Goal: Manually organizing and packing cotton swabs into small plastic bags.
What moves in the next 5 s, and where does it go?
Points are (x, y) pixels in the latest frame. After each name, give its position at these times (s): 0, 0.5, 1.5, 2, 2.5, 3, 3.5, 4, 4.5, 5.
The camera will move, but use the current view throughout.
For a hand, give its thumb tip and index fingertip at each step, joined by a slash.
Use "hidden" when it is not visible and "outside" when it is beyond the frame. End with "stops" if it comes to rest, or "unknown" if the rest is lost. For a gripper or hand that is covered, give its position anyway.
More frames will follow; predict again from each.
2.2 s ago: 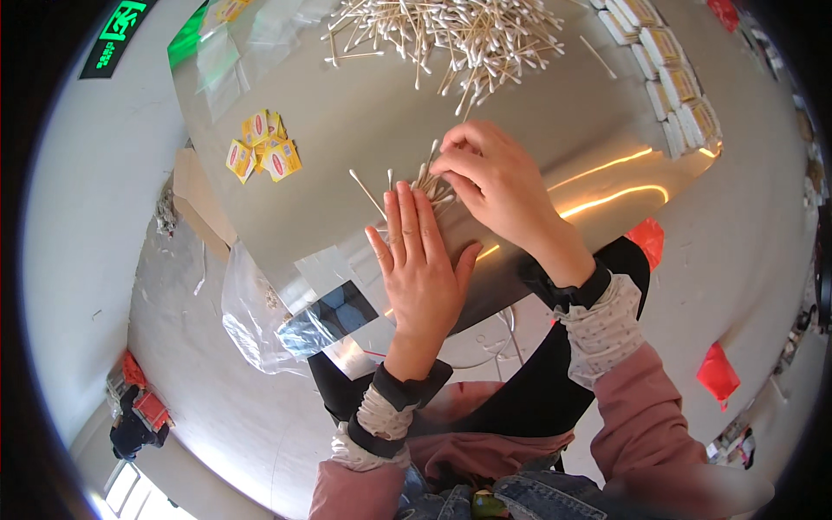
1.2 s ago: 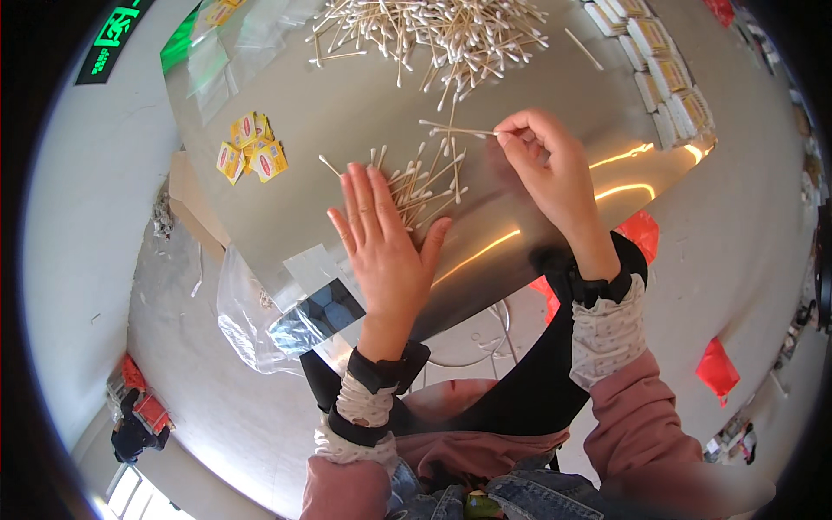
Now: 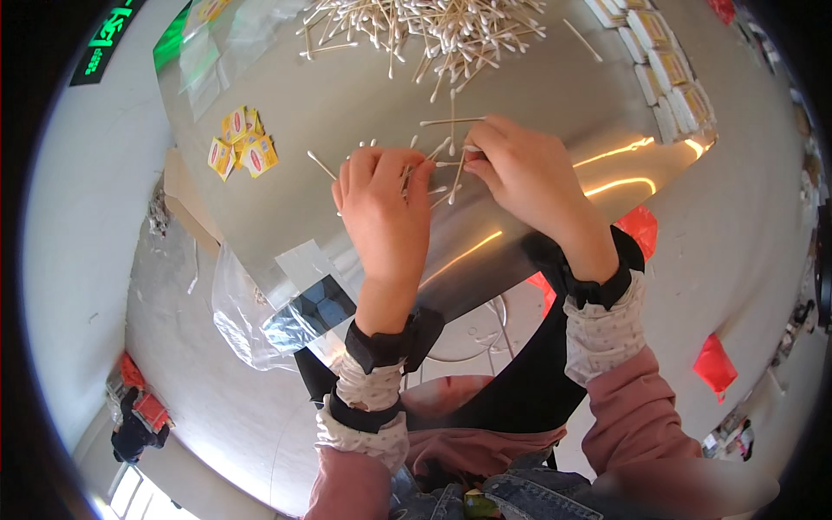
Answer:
small bunch of cotton swabs: (406, 175) (390, 187) (390, 187) (390, 195) (402, 192) (392, 189) (391, 187) (412, 177) (439, 208) (429, 210)
few cotton swabs: (469, 147) (454, 138) (681, 260) hidden hidden hidden hidden hidden hidden hidden
single cotton swab: hidden hidden hidden hidden hidden hidden hidden (496, 198) (496, 198) (468, 162)
left hand: (424, 165)/(415, 160) (409, 255)/(404, 249) (344, 192)/(324, 188) (386, 200)/(377, 177) (387, 225)/(377, 205) (371, 218)/(367, 212) (377, 199)/(375, 184) (391, 197)/(372, 150) (491, 242)/(419, 186) (480, 242)/(408, 185)
right hand: (473, 160)/(480, 151) (465, 155)/(457, 135) (694, 245)/(677, 244) (615, 207)/(625, 159) (453, 188)/(435, 163) (469, 167)/(471, 163) (417, 194)/(414, 188) (459, 248)/(467, 236) (668, 239)/(674, 238) (489, 174)/(489, 163)

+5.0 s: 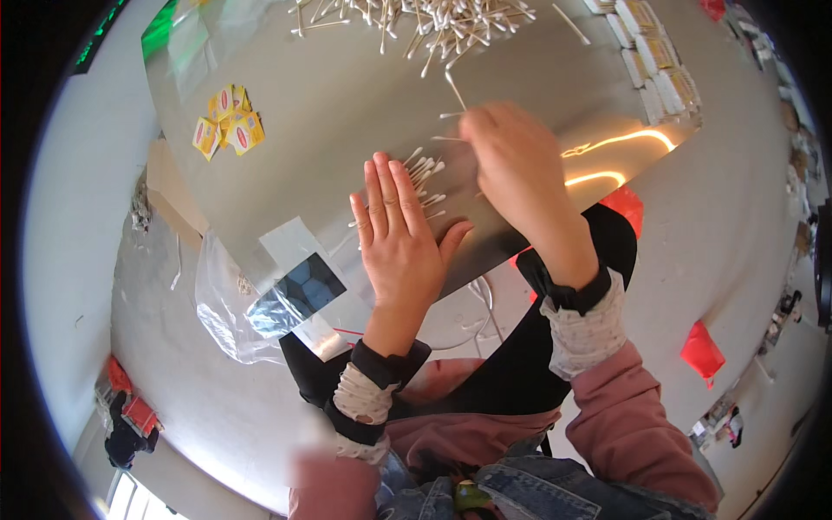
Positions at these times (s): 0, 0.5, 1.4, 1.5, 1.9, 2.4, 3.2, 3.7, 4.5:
small bunch of cotton swabs: (416, 186) (411, 180) (402, 172) (388, 176) (388, 172) (385, 175) (351, 163) hidden hidden
single cotton swab: hidden (427, 168) (463, 185) (467, 187) hidden hidden hidden hidden hidden
red plastic bag of swabs: (619, 211) (619, 211) (619, 211) (619, 211) (619, 211) (586, 238) (553, 239) (543, 247) (543, 247)
left hand: (467, 219)/(394, 161) (461, 204)/(381, 152) (438, 189)/(372, 140) (430, 188)/(364, 142) (421, 182)/(365, 136) (403, 194)/(359, 147) (372, 180)/(328, 135) (360, 183)/(291, 140) unknown
right hand: (476, 150)/(475, 139) (445, 160)/(449, 158) (459, 185)/(469, 174) (502, 196)/(510, 189) (637, 284)/(641, 278) (506, 185)/(508, 166) (510, 199)/(526, 184) (485, 160)/(486, 164) (489, 152)/(488, 156)

